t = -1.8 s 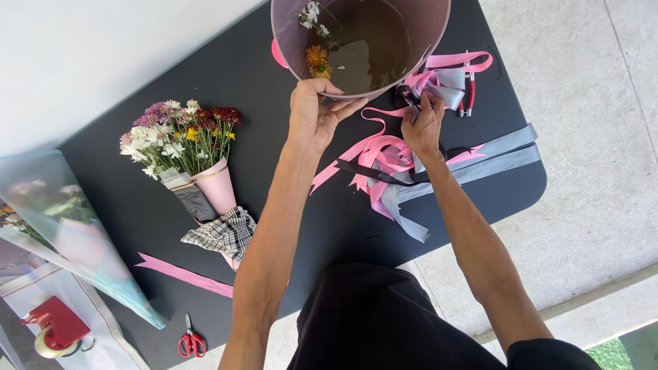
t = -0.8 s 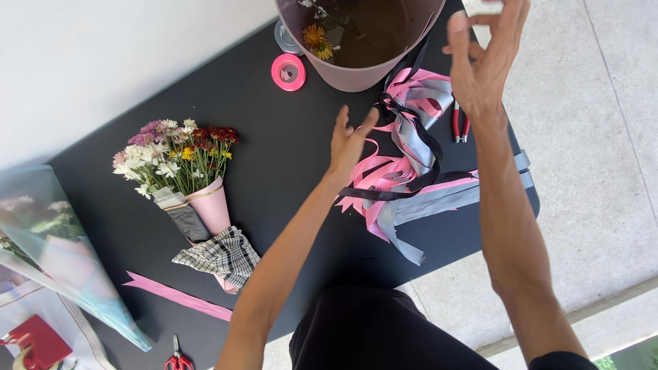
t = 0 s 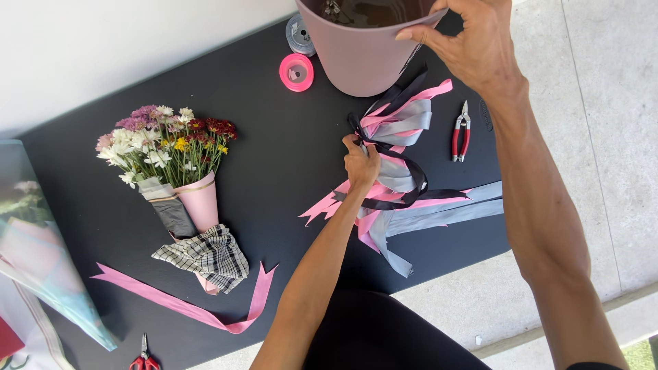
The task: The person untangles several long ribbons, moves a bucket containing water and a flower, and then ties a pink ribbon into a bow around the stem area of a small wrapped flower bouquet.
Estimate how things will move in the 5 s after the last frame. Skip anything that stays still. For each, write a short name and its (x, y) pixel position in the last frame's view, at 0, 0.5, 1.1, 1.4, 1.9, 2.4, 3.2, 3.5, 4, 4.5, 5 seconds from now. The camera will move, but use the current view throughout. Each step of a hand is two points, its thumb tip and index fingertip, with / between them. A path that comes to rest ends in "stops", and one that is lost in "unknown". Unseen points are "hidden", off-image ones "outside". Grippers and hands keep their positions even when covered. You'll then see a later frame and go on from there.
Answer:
mauve plastic bucket: (366, 39) (364, 37) (363, 29) (369, 38) (362, 60) stops
bundle of pink, grey and black ribbons: (391, 159) (385, 161) (385, 155) (386, 162) (386, 154) (392, 158) (377, 186) stops
checkered cloth: (206, 258) (206, 258) (206, 258) (206, 258) (206, 258) (206, 258) (191, 267) (204, 256) (263, 223) (266, 239) (266, 239)
bouquet in pink and black wrap: (177, 179) (177, 179) (177, 179) (177, 179) (177, 179) (177, 179) (177, 179) (177, 179) (185, 184) (177, 194) (175, 195)
left hand: (368, 146)/(360, 142) (397, 148)/(397, 123) (394, 128)/(374, 107) (395, 126)/(376, 105) (383, 175)/(395, 182) (327, 245)/(329, 230) (177, 272)/(159, 263) (192, 261)/(192, 252) (206, 250)/(192, 248) (201, 259)/(186, 253) (204, 270)/(191, 252)
right hand: (394, 39)/(434, 23) (390, 27)/(423, 10) (389, 36)/(432, 22) (393, 57)/(430, 43) (380, 178)/(419, 145) (379, 201)/(409, 176) (192, 271)/(201, 244) (212, 249)/(221, 230) (274, 221)/(283, 215) (221, 258)/(216, 254) (228, 272)/(219, 274)

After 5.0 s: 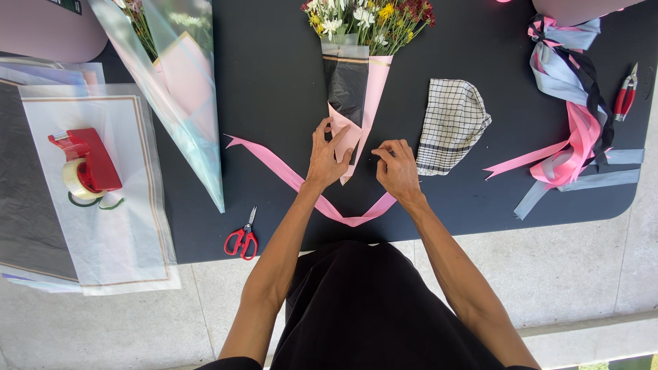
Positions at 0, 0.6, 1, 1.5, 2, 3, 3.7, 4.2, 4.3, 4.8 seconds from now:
bouquet in pink and black wrap: (357, 64) (360, 62) (360, 63) (366, 56) (365, 58) (357, 69) (359, 60) (346, 80) (340, 76) (340, 37)
left hand: (352, 151)/(350, 127) (353, 140)/(352, 124) (358, 136)/(347, 121) (355, 145)/(354, 114) (360, 150)/(360, 113) (354, 151)/(357, 117) (357, 142)/(360, 110) (357, 140)/(359, 104) (362, 135)/(363, 99) (364, 143)/(364, 104)
right hand: (382, 157)/(371, 156) (364, 152)/(375, 129) (351, 127)/(358, 126) (358, 133)/(360, 128) (352, 146)/(351, 128) (354, 151)/(356, 140) (353, 137)/(352, 137) (356, 153)/(362, 138) (350, 162)/(359, 130) (353, 148)/(363, 133)

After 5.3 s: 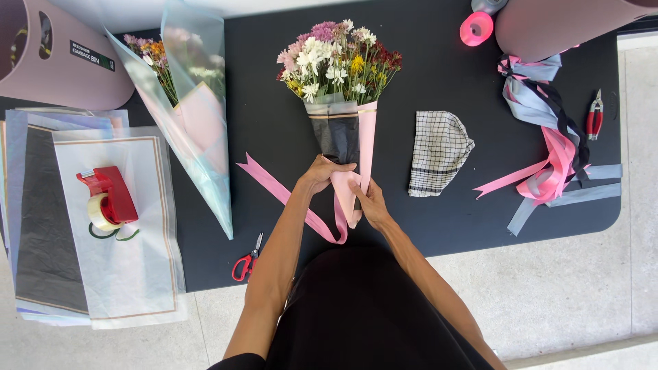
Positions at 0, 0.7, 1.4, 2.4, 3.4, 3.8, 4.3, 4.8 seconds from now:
bouquet in pink and black wrap: (342, 108) (340, 120) (337, 122) (339, 123) (349, 124) stops
pink ribbon with notched ends: (317, 223) (317, 223) (317, 223) (371, 175) (382, 173) (356, 174) stops
left hand: (353, 173)/(349, 160) (356, 176)/(349, 172) (324, 160)/(328, 162) (343, 173)/(340, 174) (365, 177)/(347, 176) (352, 186)/(338, 186) (325, 184)/(322, 162) (346, 199)/(346, 199)
right hand: (351, 180)/(353, 183) (343, 189)/(347, 182) (346, 187)/(350, 173) (374, 177)/(371, 177) (396, 172)/(399, 173) (355, 188)/(359, 187) (354, 188)/(357, 187) (342, 189)/(346, 185)

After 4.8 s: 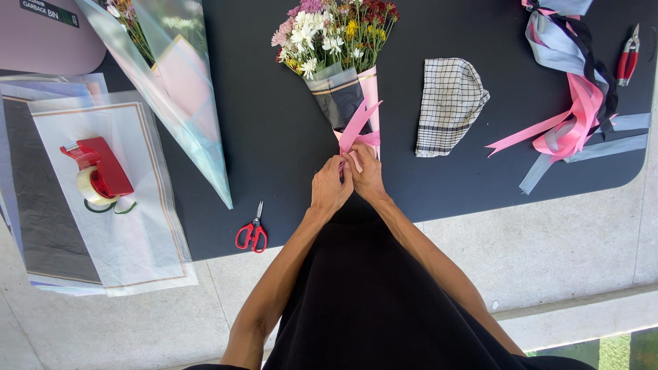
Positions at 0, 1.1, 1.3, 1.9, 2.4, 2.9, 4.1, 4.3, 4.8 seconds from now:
pink ribbon with notched ends: (353, 137) (346, 144) (345, 142) (342, 134) (339, 133) (337, 131) (335, 139) (334, 140) (339, 144)
left hand: (347, 164)/(347, 164) (341, 148)/(340, 146) (342, 151)/(342, 152) (342, 145)/(339, 138) (336, 142)/(334, 137) (347, 145)/(338, 140) stops
right hand: (343, 153)/(347, 149) (357, 140)/(349, 137) (355, 135)/(347, 138) (357, 132)/(360, 118) (353, 148)/(360, 145) (350, 154)/(349, 139) (343, 163)/(346, 153) (340, 165)/(348, 156) (339, 165)/(355, 163)

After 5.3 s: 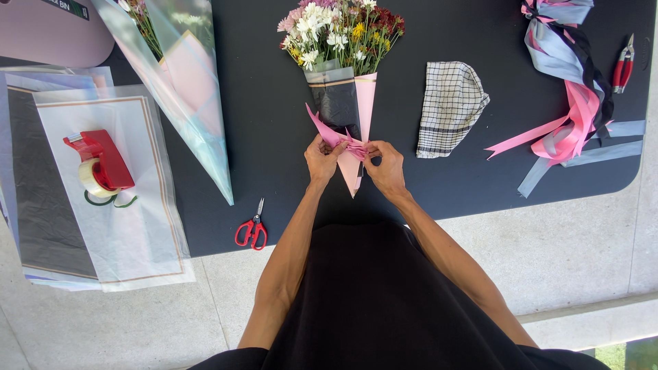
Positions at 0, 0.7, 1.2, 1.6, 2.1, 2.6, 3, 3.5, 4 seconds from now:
left hand: (348, 143)/(337, 142) (349, 143)/(339, 144) (349, 144)/(338, 144) (349, 144)/(339, 145) (344, 139)/(333, 141) (328, 140)/(318, 142) (326, 138)/(318, 141) (324, 135)/(324, 138) (305, 137)/(317, 136)
right hand: (366, 156)/(363, 146) (360, 159)/(360, 150) (350, 162)/(360, 167) (354, 164)/(358, 164) (387, 142)/(395, 138) (391, 140)/(397, 139) (387, 141)/(383, 142) (373, 134)/(379, 149) (383, 130)/(377, 143)

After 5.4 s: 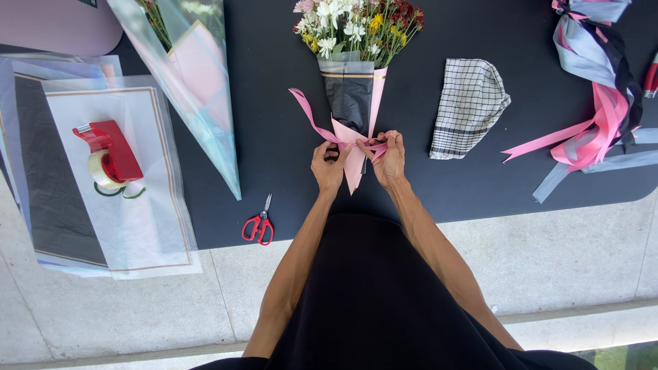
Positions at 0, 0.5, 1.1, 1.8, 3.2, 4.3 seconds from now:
pink ribbon with notched ends: (352, 145) (353, 142) (349, 132) (346, 133) (356, 133) (362, 136)
left hand: (354, 146)/(336, 137) (353, 142)/(348, 142) (351, 145)/(346, 137) (332, 142)/(336, 131) (354, 139)/(360, 134) (354, 139)/(364, 135)
right hand: (395, 130)/(387, 134) (393, 130)/(385, 133) (357, 148)/(355, 124) (355, 145)/(355, 124) (356, 146)/(356, 120) (369, 138)/(365, 122)

